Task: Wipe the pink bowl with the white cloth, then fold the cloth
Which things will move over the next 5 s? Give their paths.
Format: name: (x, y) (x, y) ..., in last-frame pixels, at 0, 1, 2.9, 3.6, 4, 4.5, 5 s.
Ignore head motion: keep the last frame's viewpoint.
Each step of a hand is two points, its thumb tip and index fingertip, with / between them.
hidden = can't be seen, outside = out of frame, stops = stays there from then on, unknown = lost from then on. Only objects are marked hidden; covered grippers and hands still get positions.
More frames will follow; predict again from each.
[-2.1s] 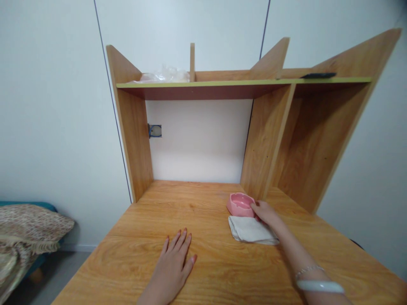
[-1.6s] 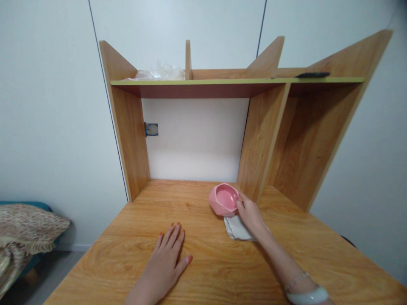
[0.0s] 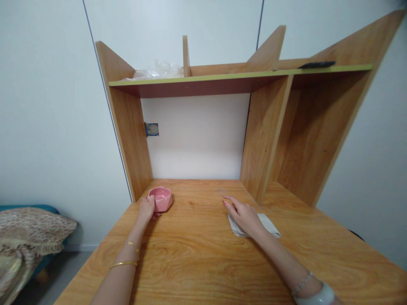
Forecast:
white cloth: (259, 224) (259, 224) (159, 221) (156, 222) stops
right hand: (227, 203)/(223, 199) (259, 208)/(258, 210) (220, 215)/(220, 210) (219, 217)/(212, 210) (223, 223)/(212, 208) (222, 225)/(212, 212) (220, 225)/(212, 215)

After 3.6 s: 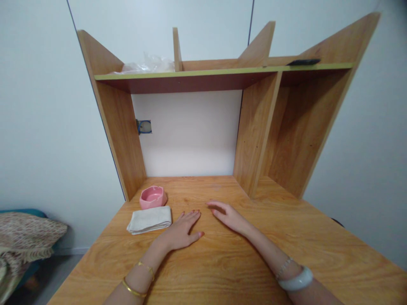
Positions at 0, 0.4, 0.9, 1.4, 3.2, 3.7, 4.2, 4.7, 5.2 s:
pink bowl: (153, 197) (153, 197) (153, 197) (153, 197) (154, 199) (154, 197) (187, 202) (191, 211) (194, 210)
white cloth: (150, 220) (150, 220) (150, 220) (150, 220) (177, 216) (218, 203) (244, 190) (213, 199) (214, 205)
right hand: (213, 212)/(206, 205) (217, 218)/(207, 203) (216, 220)/(206, 207) (214, 220)/(206, 211) (188, 212)/(186, 214) (224, 195)/(222, 195) (254, 179)/(254, 177) (218, 204)/(210, 200) (206, 213)/(212, 200)

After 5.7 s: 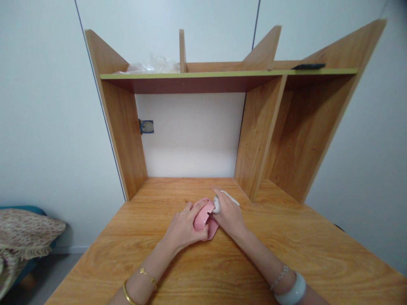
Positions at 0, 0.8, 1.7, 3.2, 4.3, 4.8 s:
pink bowl: (204, 219) (201, 205) (205, 205) (203, 202) (209, 200) (203, 203)
white cloth: (218, 203) (221, 215) (220, 213) (217, 221) (222, 216) (218, 223)
left hand: (207, 228)/(207, 201) (207, 225)/(192, 193) (207, 226)/(187, 192) (207, 222)/(191, 198) (208, 224)/(188, 192) (205, 221)/(192, 196)
right hand: (212, 207)/(211, 189) (210, 206)/(218, 190) (216, 204)/(222, 186) (211, 207)/(213, 198) (217, 204)/(222, 191) (207, 209)/(214, 196)

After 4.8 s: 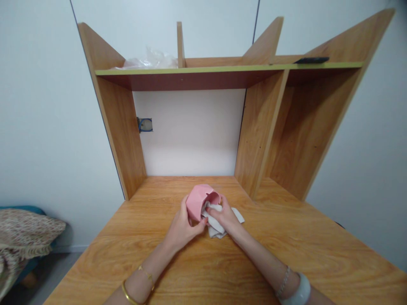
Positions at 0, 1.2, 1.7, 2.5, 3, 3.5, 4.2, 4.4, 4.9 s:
pink bowl: (202, 202) (205, 200) (200, 217) (199, 203) (199, 210) (201, 200) (195, 210) (189, 203) (178, 193)
white cloth: (218, 222) (220, 220) (218, 222) (218, 221) (216, 221) (216, 224) (217, 215) (218, 208) (224, 216)
left hand: (205, 220)/(191, 195) (206, 221)/(192, 193) (199, 225)/(197, 198) (201, 220)/(189, 190) (195, 214)/(185, 189) (202, 215)/(188, 193) (192, 214)/(188, 195) (182, 202)/(178, 196) (168, 193)/(171, 198)
right hand: (207, 208)/(214, 195) (211, 203)/(217, 191) (210, 210)/(213, 188) (209, 205)/(216, 190) (212, 206)/(214, 191) (209, 206)/(215, 193) (213, 200)/(225, 184) (218, 199)/(222, 189) (222, 206)/(223, 208)

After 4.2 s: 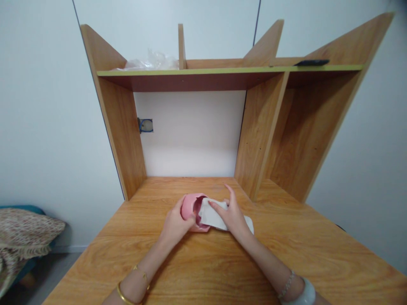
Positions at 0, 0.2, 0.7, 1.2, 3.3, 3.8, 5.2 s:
pink bowl: (195, 211) (189, 204) (178, 193) (176, 191) (236, 199) stops
white cloth: (217, 216) (219, 209) (224, 217) (189, 230) (191, 232) (196, 221) (198, 225)
left hand: (193, 215)/(188, 196) (183, 203)/(178, 197) (168, 194)/(171, 199) (169, 194)/(164, 188) (183, 206)/(182, 213) (164, 195)/(163, 202) (175, 214)/(179, 212)
right hand: (213, 201)/(225, 185) (218, 200)/(222, 190) (222, 208)/(223, 209) (197, 197)/(197, 191) (210, 232)/(214, 229) (229, 218)/(228, 213) (193, 205)/(192, 196)

